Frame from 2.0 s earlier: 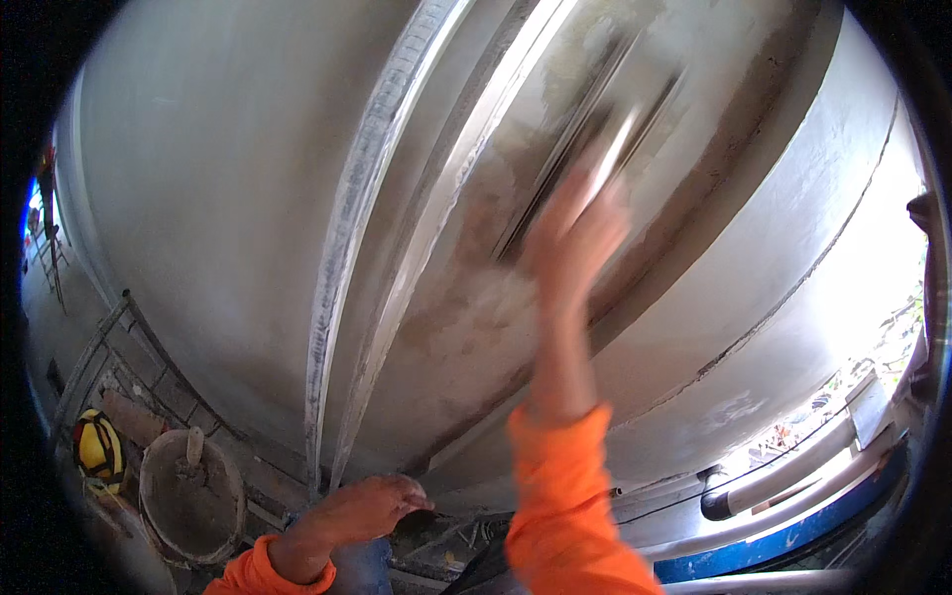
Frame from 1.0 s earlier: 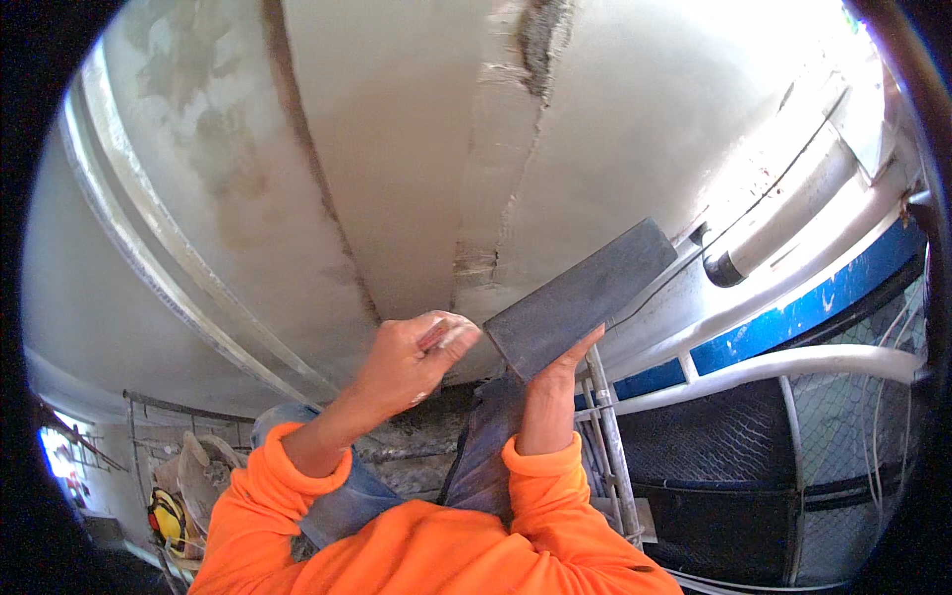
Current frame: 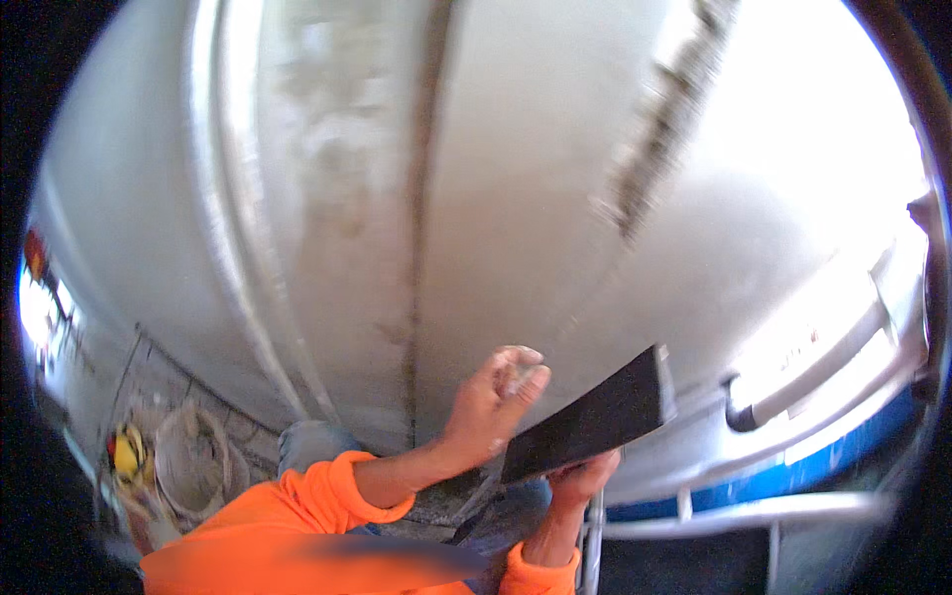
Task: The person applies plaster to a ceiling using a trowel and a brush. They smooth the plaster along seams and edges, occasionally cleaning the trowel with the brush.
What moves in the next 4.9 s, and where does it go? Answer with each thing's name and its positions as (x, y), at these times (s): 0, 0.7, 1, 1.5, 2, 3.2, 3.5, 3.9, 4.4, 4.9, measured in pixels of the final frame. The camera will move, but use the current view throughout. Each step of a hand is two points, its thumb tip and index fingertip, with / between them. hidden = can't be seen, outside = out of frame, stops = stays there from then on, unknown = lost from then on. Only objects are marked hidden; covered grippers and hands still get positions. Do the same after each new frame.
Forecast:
rectangular plastering trowel with wooden handle: (592, 418) outside (335, 34) (350, 126) (675, 23) hidden hidden hidden hidden hidden
red-handled paintbrush with black bristles: (513, 372) (413, 404) (381, 376) (404, 404) hidden hidden hidden hidden hidden hidden
left hand: (536, 375)/(528, 362) (430, 414)/(433, 398) (394, 374)/(396, 386) (416, 410)/(405, 409) (441, 436)/(428, 430) (406, 428)/(402, 419) (400, 425)/(394, 421) (379, 419)/(383, 420) (362, 412)/(367, 407) (352, 411)/(356, 404)
right hand: (596, 443)/(568, 427) outside (325, 64)/(367, 27) (342, 173)/(374, 157) (798, 39)/(705, 47) unknown

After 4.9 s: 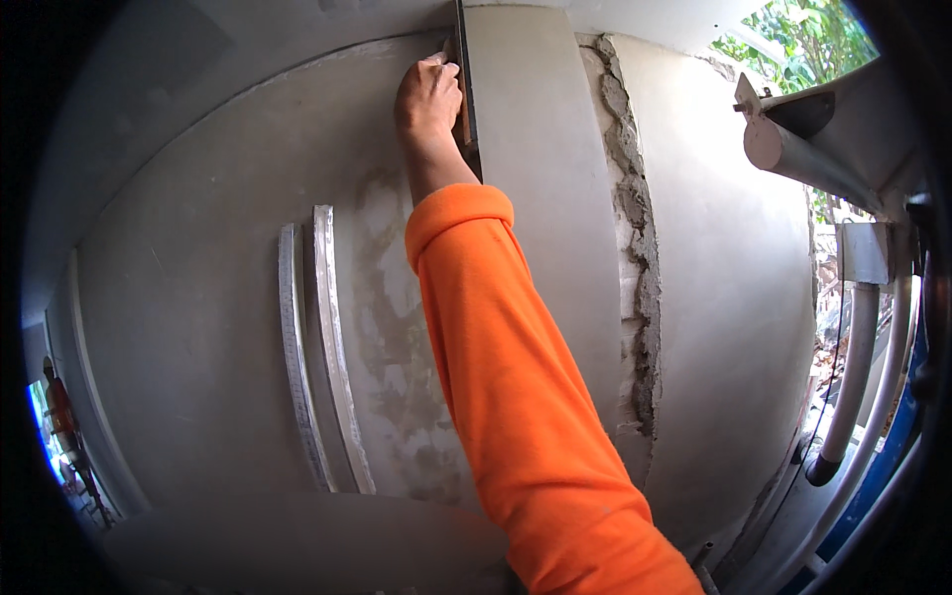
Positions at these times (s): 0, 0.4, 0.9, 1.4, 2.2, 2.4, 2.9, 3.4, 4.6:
rectangular plastering trowel with wooden handle: (464, 86) (465, 93) (468, 125) (475, 181) (470, 455) (549, 526) (696, 545) (756, 540) (823, 523)
red-handled paintbrush with black bristles: hidden hidden hidden hidden hidden hidden (652, 575) (747, 548) (726, 553)
left hand: outside outside outside outside outside outside outside (736, 585)/(752, 573) (738, 548)/(739, 545)
right hand: (425, 74)/(434, 69) (427, 86)/(438, 78) (431, 129)/(447, 114) (437, 196)/(459, 161) (442, 506)/(451, 471) (556, 572)/(571, 552) (704, 547)/(692, 546) (766, 546)/(754, 547) (814, 528)/(813, 526)

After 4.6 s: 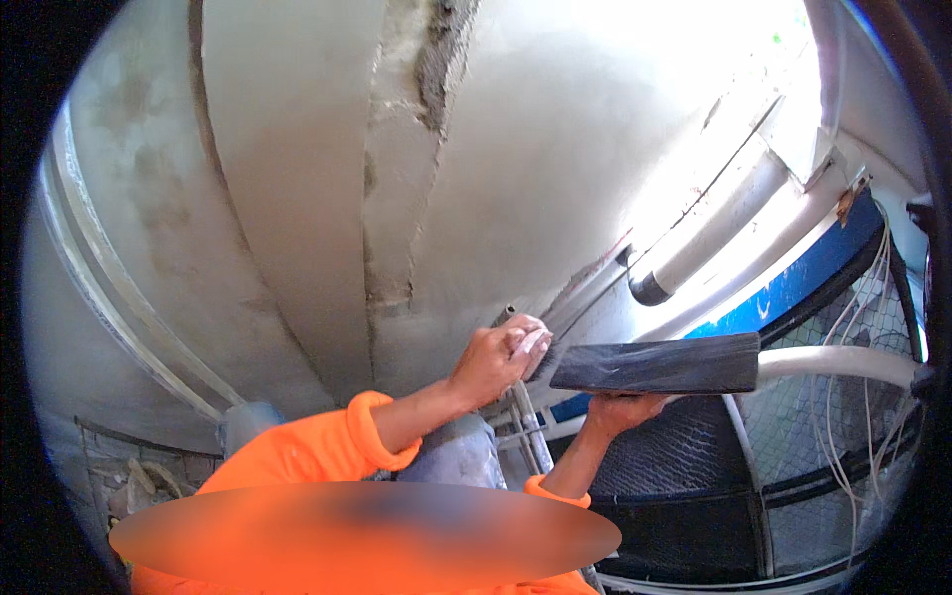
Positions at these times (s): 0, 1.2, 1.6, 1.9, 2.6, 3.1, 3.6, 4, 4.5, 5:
rectangular plastering trowel with wooden handle: (657, 366) (318, 173) (320, 302) (280, 393) (308, 371) (315, 372) (313, 370) (313, 368) (306, 360) (300, 347)
red-handled paintbrush with black bristles: (527, 342) hidden (187, 344) (161, 370) (159, 472) (169, 463) (160, 484) (170, 459) (175, 461) (179, 458)
left hand: (543, 342)/(545, 338) (304, 378)/(321, 370) (189, 342)/(199, 344) (150, 357)/(157, 358) (98, 467)/(96, 460) (103, 448)/(106, 450) (88, 463)/(91, 459) (113, 443)/(114, 453) (111, 437)/(117, 448) (120, 445)/(124, 451)
right hand: (647, 368)/(644, 361) (335, 229)/(332, 215) (283, 355)/(292, 334) (272, 406)/(281, 396) (293, 383)/(301, 381) (299, 380)/(308, 377) (297, 381)/(306, 377) (294, 376)/(303, 372) (289, 370)/(299, 366) (282, 359)/(294, 356)

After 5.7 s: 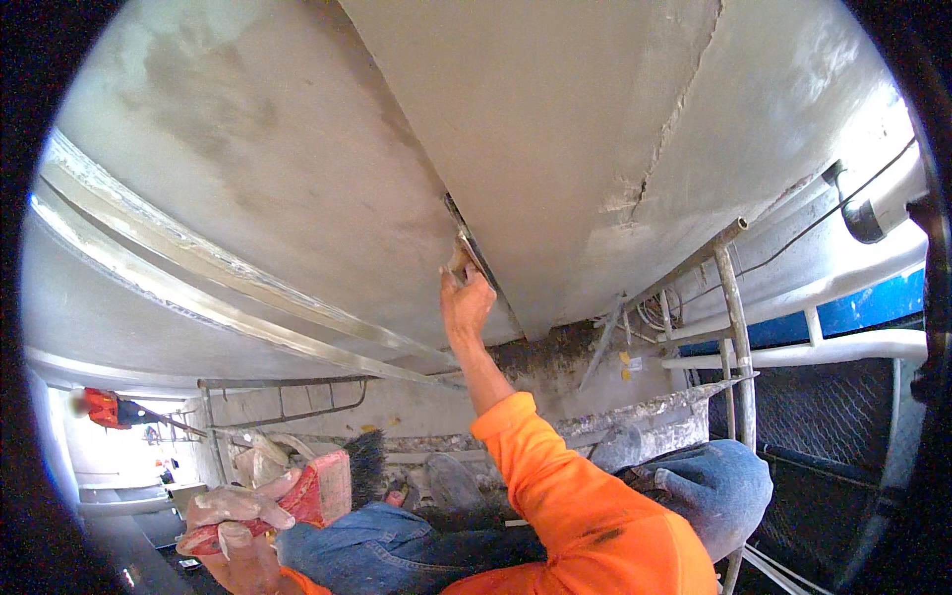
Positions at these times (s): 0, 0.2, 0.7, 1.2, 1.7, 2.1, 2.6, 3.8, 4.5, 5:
rectangular plastering trowel with wooden handle: (470, 247) (467, 241) (458, 216) (419, 220) (429, 366) (467, 370) (432, 373) (228, 17) hidden outside
red-handled paintbrush with black bristles: (315, 491) (316, 491) (319, 489) (284, 474) (314, 411) (325, 399) (351, 414) (405, 422) (399, 426) (396, 435)
left hand: (226, 510)/(229, 505) (233, 508)/(235, 503) (253, 513)/(251, 495) (221, 476)/(232, 464) (299, 472)/(305, 464) (332, 442)/(324, 427) (338, 407)/(343, 399) (378, 408)/(389, 405) (373, 408)/(381, 408) (369, 424)/(373, 418)
right hand: (446, 272)/(464, 264) (441, 268)/(461, 261) (427, 247)/(452, 240) (395, 263)/(420, 251) (447, 353)/(424, 373) (476, 333)/(458, 371) (435, 376)/(457, 385) (218, 166)/(255, 125) outside (299, 58)/(353, 39)

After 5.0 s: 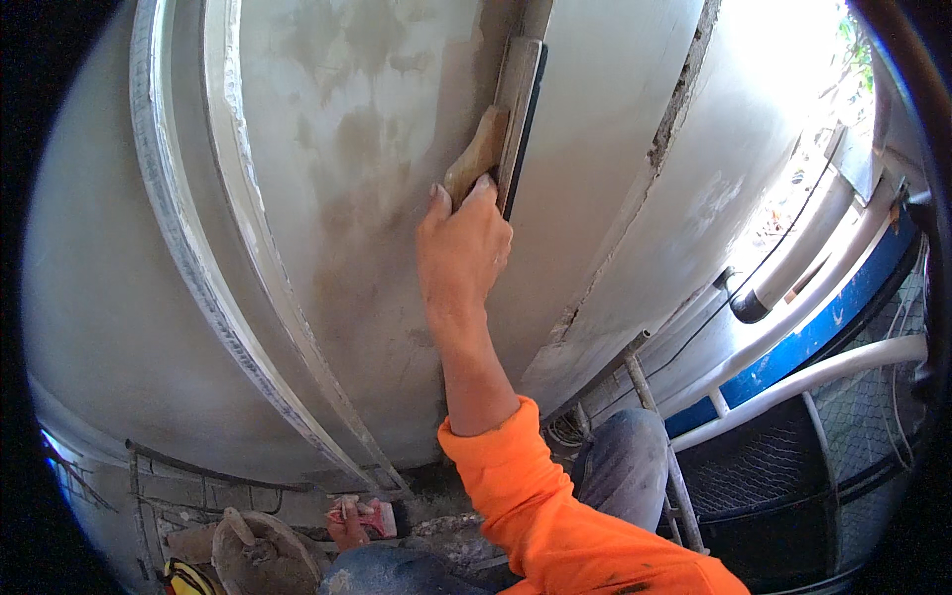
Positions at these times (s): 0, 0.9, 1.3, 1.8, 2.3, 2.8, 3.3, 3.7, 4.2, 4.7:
rectangular plastering trowel with wooden handle: (506, 134) (464, 382) (439, 391) (644, 221) (647, 44) (608, 146) outside outside (706, 45) (657, 82)
red-handled paintbrush with black bristles: (373, 518) (387, 502) (375, 409) (381, 439) (386, 460) (386, 460) (393, 464) (388, 466) (385, 470) (394, 472)
left hand: (347, 506)/(348, 502) (365, 485)/(373, 489) (347, 462)/(368, 448) (394, 431)/(398, 423) (399, 465)/(398, 461) (399, 464)/(398, 462) (403, 464)/(402, 466) (401, 467)/(401, 471) (397, 470)/(397, 478) (407, 471)/(403, 476)
right hand: (442, 194)/(471, 197) (465, 425)/(477, 406) (459, 401)/(457, 409) (673, 252)/(654, 264) (673, 49)/(667, 72) (622, 160)/(634, 164) outside outside (728, 36)/(730, 55) (722, 77)/(692, 77)

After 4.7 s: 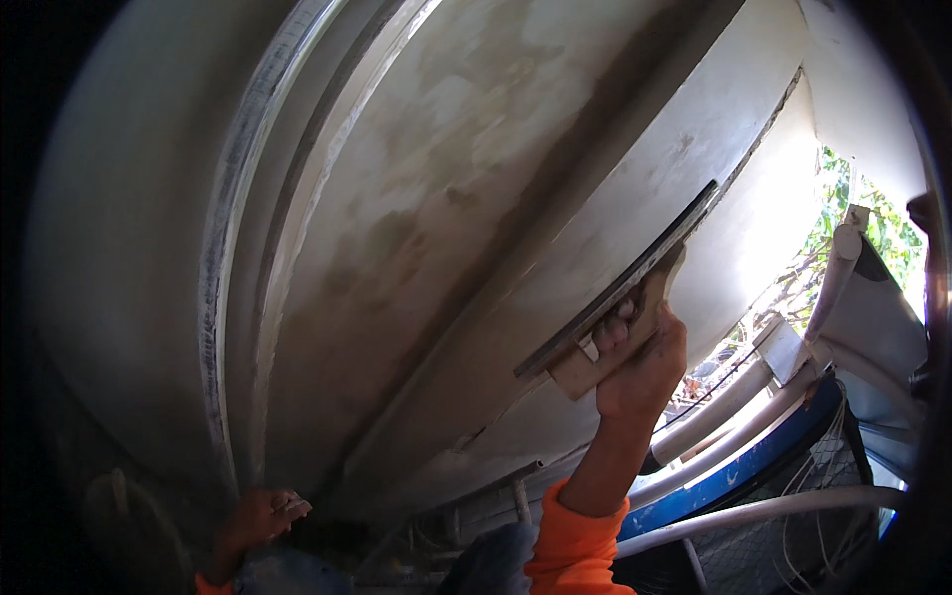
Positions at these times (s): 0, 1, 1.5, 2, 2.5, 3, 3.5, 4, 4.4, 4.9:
rectangular plastering trowel with wooden handle: (622, 289) (641, 184) (556, 349) (603, 212) (528, 398) (553, 244) (485, 421) (554, 445) (488, 344) (462, 371)
red-handled paintbrush with black bristles: (293, 507) (291, 512) (282, 515) (281, 510) (273, 509) (270, 517) (268, 520) (271, 525) (268, 524) (262, 528)
left hand: (307, 510)/(299, 513) (305, 515)/(297, 519) (298, 519)/(291, 520) (296, 513)/(291, 511) (288, 515)/(281, 510) (283, 517)/(279, 516) (279, 518)/(276, 520) (278, 518)/(271, 524) (276, 513)/(268, 528) (267, 517)/(263, 532)
right hand: (669, 298)/(648, 292) (653, 213)/(669, 201) (577, 373)/(584, 352) (616, 266)/(633, 247) (544, 409)/(547, 394) (570, 305)/(588, 283) (497, 437)/(497, 422) (570, 456)/(546, 449) (503, 398)/(500, 379) (478, 419)/(480, 402)

